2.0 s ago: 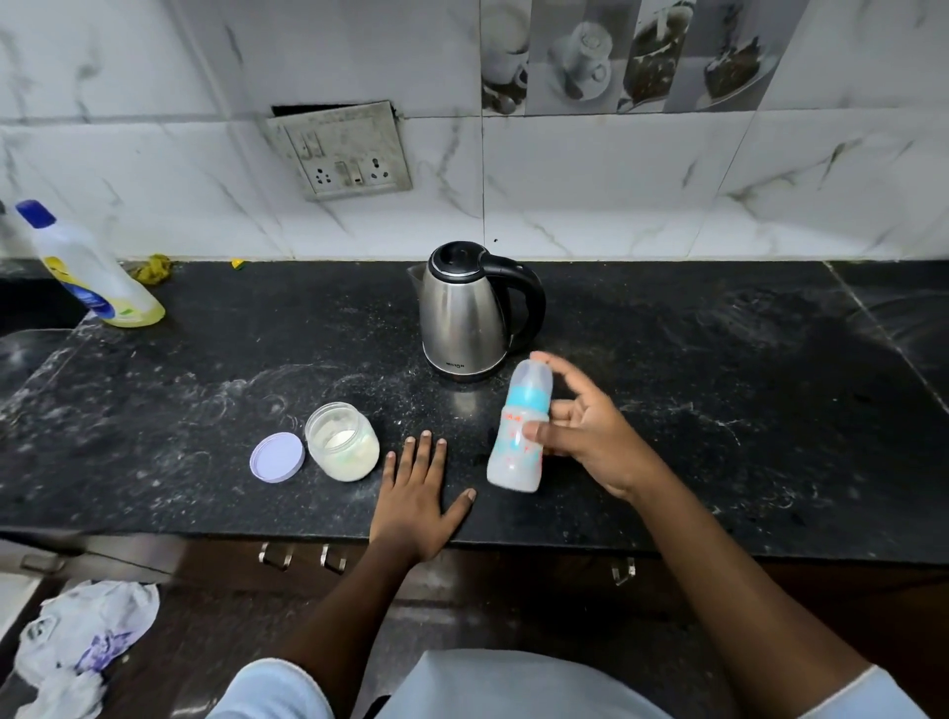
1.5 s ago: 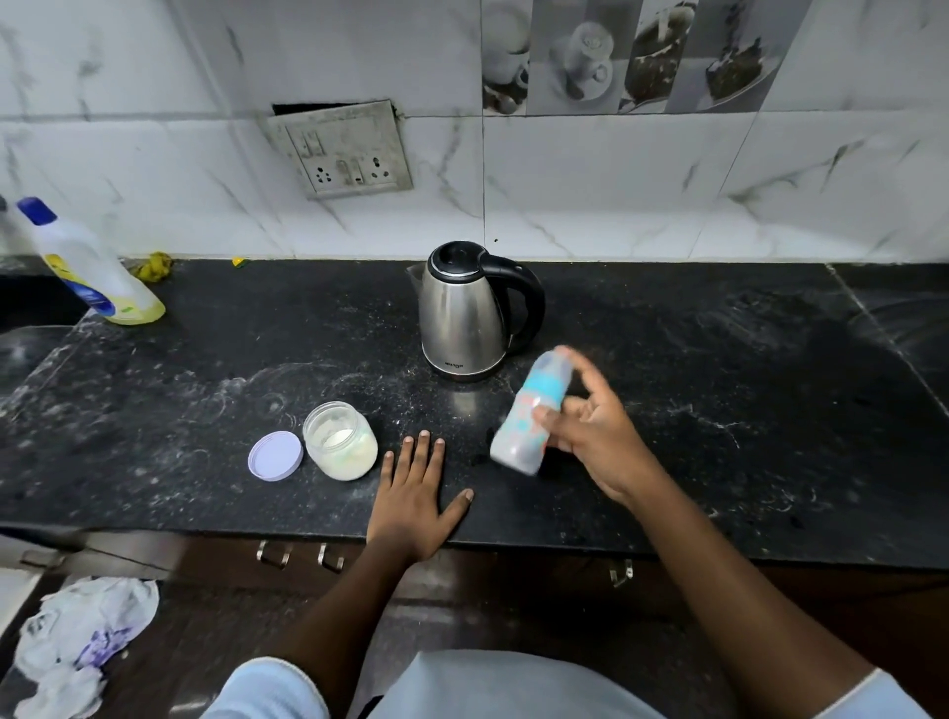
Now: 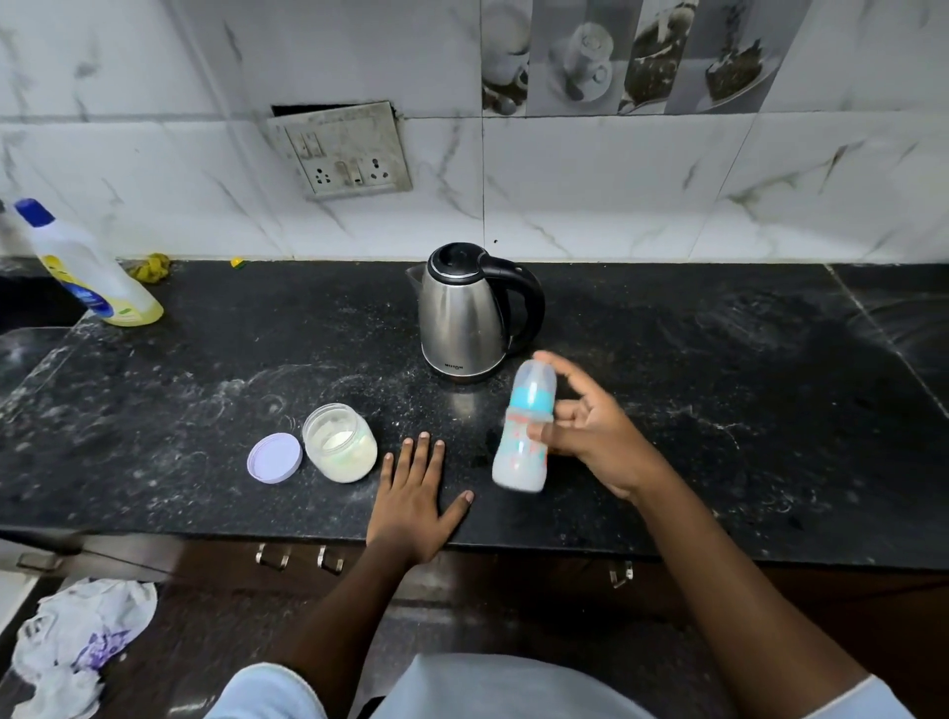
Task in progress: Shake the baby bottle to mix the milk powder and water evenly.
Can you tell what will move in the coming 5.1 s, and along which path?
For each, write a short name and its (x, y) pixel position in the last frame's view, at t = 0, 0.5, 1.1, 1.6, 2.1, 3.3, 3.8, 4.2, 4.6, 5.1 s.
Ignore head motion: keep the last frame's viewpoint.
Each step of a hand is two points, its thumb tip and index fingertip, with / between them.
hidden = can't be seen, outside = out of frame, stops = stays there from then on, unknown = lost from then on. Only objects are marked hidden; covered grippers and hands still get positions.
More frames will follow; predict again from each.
baby bottle with blue collar: (525, 427) (521, 432) (526, 408) (520, 421) (516, 429) (520, 424) (536, 404) (505, 428) stops
right hand: (528, 432)/(537, 361) (525, 427)/(538, 360) (527, 408)/(547, 348) (522, 417)/(539, 354) (520, 424)/(533, 360) (525, 413)/(534, 362) (527, 415)/(559, 347) (497, 449)/(509, 395) (497, 456)/(512, 399) (508, 476)/(538, 424)

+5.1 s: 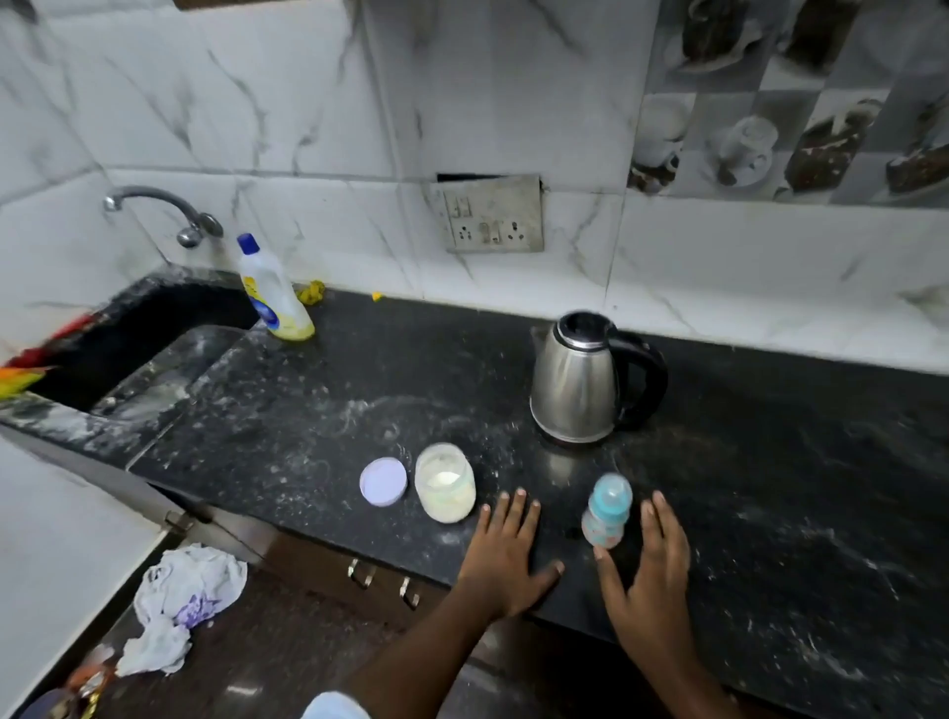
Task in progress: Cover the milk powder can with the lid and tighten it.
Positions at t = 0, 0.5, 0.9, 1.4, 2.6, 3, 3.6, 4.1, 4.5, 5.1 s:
round lavender lid: (383, 480) (383, 480) (373, 466) (371, 424) (429, 446) (429, 453) (430, 455) (428, 451) (427, 456) (430, 460)
left hand: (560, 562)/(534, 497) (414, 465)/(414, 462) (393, 480)/(368, 433) (375, 423)/(335, 372) (444, 488)/(438, 439) (444, 487)/(436, 438) (443, 495)/(438, 438) (442, 492)/(438, 439) (438, 500)/(439, 448) (437, 502)/(440, 451)
right hand: (604, 545)/(644, 497) (532, 542)/(535, 495) (461, 511)/(467, 467) (432, 487)/(455, 428) (443, 465)/(403, 431) (439, 474)/(408, 442) (408, 467)/(458, 464) (412, 461)/(428, 416) (408, 484)/(404, 427) (413, 484)/(404, 438)

